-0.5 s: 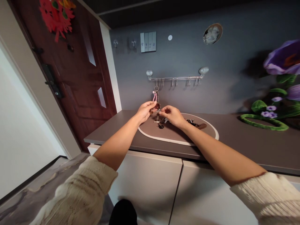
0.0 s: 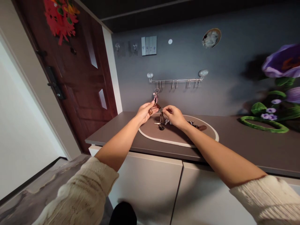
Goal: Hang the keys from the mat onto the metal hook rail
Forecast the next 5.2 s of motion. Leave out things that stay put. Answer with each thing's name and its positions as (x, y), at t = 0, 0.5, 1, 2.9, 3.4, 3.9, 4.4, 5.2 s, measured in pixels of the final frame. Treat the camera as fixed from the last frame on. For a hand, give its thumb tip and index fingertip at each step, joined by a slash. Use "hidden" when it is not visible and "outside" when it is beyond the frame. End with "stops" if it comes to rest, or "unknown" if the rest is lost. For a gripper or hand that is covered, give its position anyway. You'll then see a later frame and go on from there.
keys with brown strap: (157, 114) (163, 109) (160, 113) (161, 95) (158, 96) stops
left hand: (155, 101)/(155, 104) (157, 104)/(157, 112) (161, 108)/(161, 107) (153, 106)/(155, 108) (152, 106)/(155, 107) (152, 106)/(155, 107) (156, 108)/(158, 109) (165, 120)/(163, 122)
right hand: (163, 110)/(163, 112) (168, 105)/(167, 107) (166, 106)/(165, 108) (163, 86)/(163, 89) (162, 87)/(162, 88) (163, 91)/(162, 91) (166, 93)/(165, 93) (169, 116)/(167, 116)

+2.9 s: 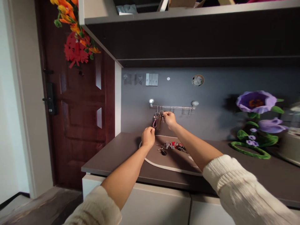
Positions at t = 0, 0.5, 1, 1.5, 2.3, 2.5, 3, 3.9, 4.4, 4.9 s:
bunch of silver keys: (166, 146) (166, 146) (166, 146) (166, 146) (166, 146) (166, 145) (165, 144) (163, 140) (165, 141) (168, 137)
left hand: (153, 129)/(155, 131) (153, 129)/(155, 130) (153, 129)/(155, 131) (156, 132)/(158, 132) (165, 144)/(163, 145) (165, 146)/(163, 147) (162, 142)/(162, 143) (162, 135)/(162, 136) (164, 136)/(164, 137) (162, 135)/(162, 136)
right hand: (162, 112)/(162, 114) (161, 112)/(161, 112) (161, 115)/(161, 115) (165, 117)/(164, 117) (169, 140)/(167, 139) (168, 142)/(166, 141) (169, 142)/(165, 142) (166, 138)/(164, 138) (166, 136)/(166, 137) (169, 131)/(169, 133)

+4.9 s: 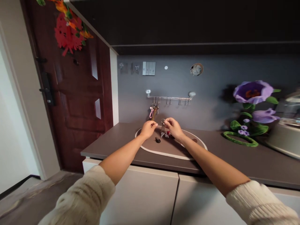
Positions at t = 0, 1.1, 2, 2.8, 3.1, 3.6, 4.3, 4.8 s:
bunch of silver keys: (163, 126) (159, 108) stops
keys with red tag: (168, 134) (168, 134) (168, 134) (168, 134) (168, 134) (165, 134) (162, 132) (162, 130)
left hand: (157, 124)/(158, 126) (155, 123)/(156, 125) (155, 123)/(156, 125) (157, 126)/(159, 125) (160, 129)/(160, 129) (160, 132)/(161, 133) (160, 128)/(161, 128) (161, 124)/(161, 124)
right hand: (165, 121)/(165, 123) (160, 102)/(159, 104) (161, 108)/(160, 108) (168, 122)/(167, 120) (168, 129)/(165, 128) (166, 131)/(164, 131) (166, 130)/(164, 130) (165, 127)/(164, 128)

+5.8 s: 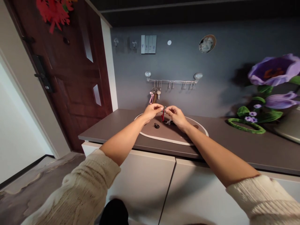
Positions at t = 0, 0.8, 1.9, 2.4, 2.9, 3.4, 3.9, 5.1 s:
keys with red tag: (164, 114) (169, 106) (163, 93) (162, 94) (162, 96) stops
left hand: (164, 108)/(164, 107) (159, 107)/(161, 109) (157, 107)/(158, 110) (157, 107)/(159, 110) (156, 107)/(158, 110) (157, 107)/(157, 108) (160, 112)/(158, 112) (157, 121)/(156, 120)
right hand: (165, 109)/(166, 111) (171, 101)/(172, 102) (165, 87)/(165, 87) unknown

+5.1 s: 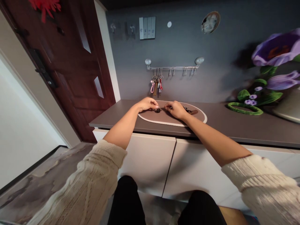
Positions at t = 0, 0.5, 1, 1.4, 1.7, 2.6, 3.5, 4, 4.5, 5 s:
black-headed keys: (157, 110) (159, 106) (162, 105) (164, 103) (168, 97) (171, 80) (171, 83) (170, 81) stops
left hand: (159, 108)/(158, 107) (161, 103)/(160, 103) (164, 102)/(162, 102) (166, 100)/(164, 100) (162, 97)/(162, 99) (162, 100)/(163, 104) (163, 100)/(163, 103) (163, 102)/(165, 103) (168, 108)/(169, 108) (168, 109)/(168, 110)
right hand: (166, 108)/(164, 109) (163, 106)/(163, 106) (163, 103)/(164, 105) (166, 100)/(166, 102) (170, 93)/(170, 95) (173, 75)/(172, 77) (172, 80)/(171, 80) (175, 86)/(173, 87) (176, 104)/(173, 102) (175, 105)/(172, 104)

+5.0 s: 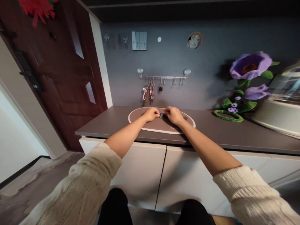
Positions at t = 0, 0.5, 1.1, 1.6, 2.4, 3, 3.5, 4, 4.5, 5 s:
small silver key on ring: (161, 116) (158, 112) (159, 109) (161, 109) (167, 93) (165, 86) (165, 88) stops
left hand: (159, 116)/(160, 117) (157, 111)/(158, 112) (159, 107)/(158, 107) (161, 108)/(160, 108) (158, 106)/(158, 109) stops
right hand: (166, 112)/(163, 111) (163, 114)/(161, 114) (162, 109)/(161, 109) (163, 107)/(163, 109) (169, 92)/(169, 94) (168, 84)/(168, 84) (167, 85)/(167, 85) (166, 87)/(166, 88) (168, 90)/(167, 90) (169, 97)/(168, 97)

